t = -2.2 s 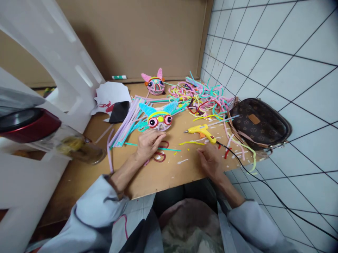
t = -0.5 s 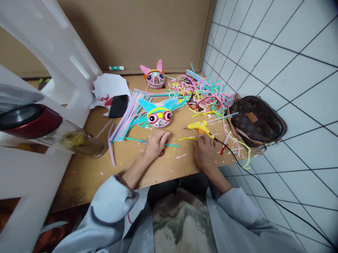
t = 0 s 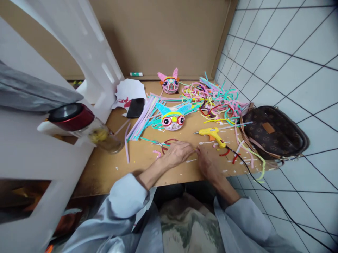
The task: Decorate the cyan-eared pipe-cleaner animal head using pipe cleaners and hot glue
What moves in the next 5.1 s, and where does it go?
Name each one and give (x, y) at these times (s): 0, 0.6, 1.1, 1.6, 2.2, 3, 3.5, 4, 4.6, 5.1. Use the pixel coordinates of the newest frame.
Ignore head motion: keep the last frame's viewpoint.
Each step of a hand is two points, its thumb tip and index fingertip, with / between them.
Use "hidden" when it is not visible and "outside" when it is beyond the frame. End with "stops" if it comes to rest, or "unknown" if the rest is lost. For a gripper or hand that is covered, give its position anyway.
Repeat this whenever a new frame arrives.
short pink pipe cleaner: (157, 153) (159, 155) (160, 156) (174, 128) (172, 111) (172, 111) (173, 110) (174, 110) stops
yellow pipe cleaner: (193, 146) (182, 150) (202, 149) (199, 149) stops
left hand: (194, 151)/(191, 152) (163, 149)/(164, 151) (160, 153)/(160, 158) (171, 126)/(172, 129) (168, 115)/(170, 117) (166, 116)/(171, 118) (166, 116)/(171, 118) (166, 117)/(172, 118) (167, 116)/(172, 117) (167, 113)/(170, 114)
right hand: (198, 150)/(196, 153) (200, 156)/(199, 162) (211, 155)/(207, 149) (171, 129)/(174, 131) (180, 116)/(174, 119) (180, 116)/(174, 119) (180, 116)/(175, 119) (184, 117)/(177, 114) (180, 118)/(177, 116) (185, 116)/(178, 113)

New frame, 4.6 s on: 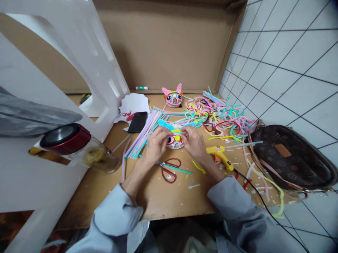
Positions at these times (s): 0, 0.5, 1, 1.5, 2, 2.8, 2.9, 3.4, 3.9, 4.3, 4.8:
short pink pipe cleaner: (176, 131) (177, 131) (177, 131) (177, 132) (178, 139) (175, 135) (181, 138) (180, 162) (141, 178) (142, 189) (143, 183)
left hand: (169, 136)/(173, 136) (168, 133)/(171, 133) (167, 133)/(170, 133) (170, 135)/(171, 135) (176, 138)/(175, 143) (162, 130)/(160, 136) (179, 140)/(177, 143) (184, 164)/(181, 166) (151, 185)/(148, 179) (144, 196)/(146, 187) (145, 187)/(147, 185)
right hand: (183, 136)/(178, 134) (188, 134)/(180, 131) (188, 131)/(185, 126) (182, 133)/(183, 138) (181, 139)/(183, 144) (187, 138)/(190, 141) (186, 140)/(189, 144) (227, 182)/(219, 179) (240, 205)/(233, 203) (169, 169)/(163, 165) (167, 169)/(160, 163)

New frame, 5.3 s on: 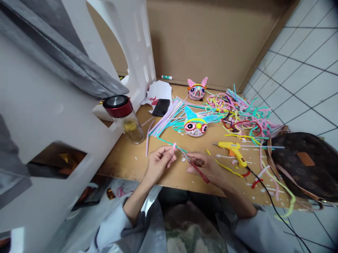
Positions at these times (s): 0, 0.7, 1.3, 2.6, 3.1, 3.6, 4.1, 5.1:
short pink pipe cleaner: (174, 148) (180, 156) (193, 129) (198, 123) (198, 123) stops
red-handled scissors: (193, 164) (192, 169) (181, 162) stops
left hand: (176, 149)/(176, 153) (181, 161)/(181, 165) (192, 133)/(189, 133) (195, 121)/(193, 124) (193, 122)/(191, 126) (191, 122)/(190, 124) (191, 122)/(190, 124) (192, 123)/(183, 120)
right hand: (184, 170)/(182, 164) (179, 171)/(188, 176) (195, 149)/(188, 151) (205, 121)/(203, 125) (203, 123)/(202, 126) (203, 123)/(202, 125) (202, 123)/(202, 126) (203, 124)/(205, 124)

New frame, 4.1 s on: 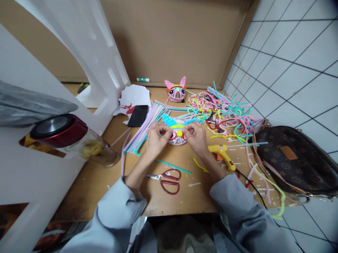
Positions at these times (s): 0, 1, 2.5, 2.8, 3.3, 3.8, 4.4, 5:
left hand: (171, 131)/(170, 133) (173, 133)/(162, 129) (174, 135)/(163, 131) (173, 135)/(163, 131) (176, 135)/(164, 130) (175, 135)/(164, 130) (175, 135)/(165, 132) (174, 135)/(165, 133)

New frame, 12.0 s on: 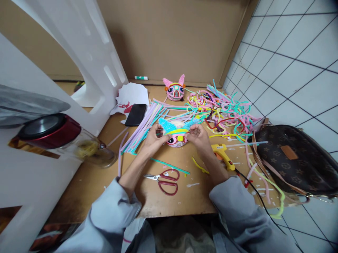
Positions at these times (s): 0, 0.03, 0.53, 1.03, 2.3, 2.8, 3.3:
short pink pipe cleaner: (179, 135) (179, 135) (179, 135) (178, 135) (180, 136) (185, 133) (169, 199)
left hand: (172, 136)/(165, 130) (172, 136)/(165, 130) (171, 136)/(164, 130) (165, 132)/(163, 129) unknown
right hand: (184, 135)/(191, 129) (184, 135)/(191, 129) (184, 134)/(191, 130) (190, 130)/(195, 129) (184, 134)/(184, 139) (188, 133)/(187, 138) (177, 155)/(190, 156)

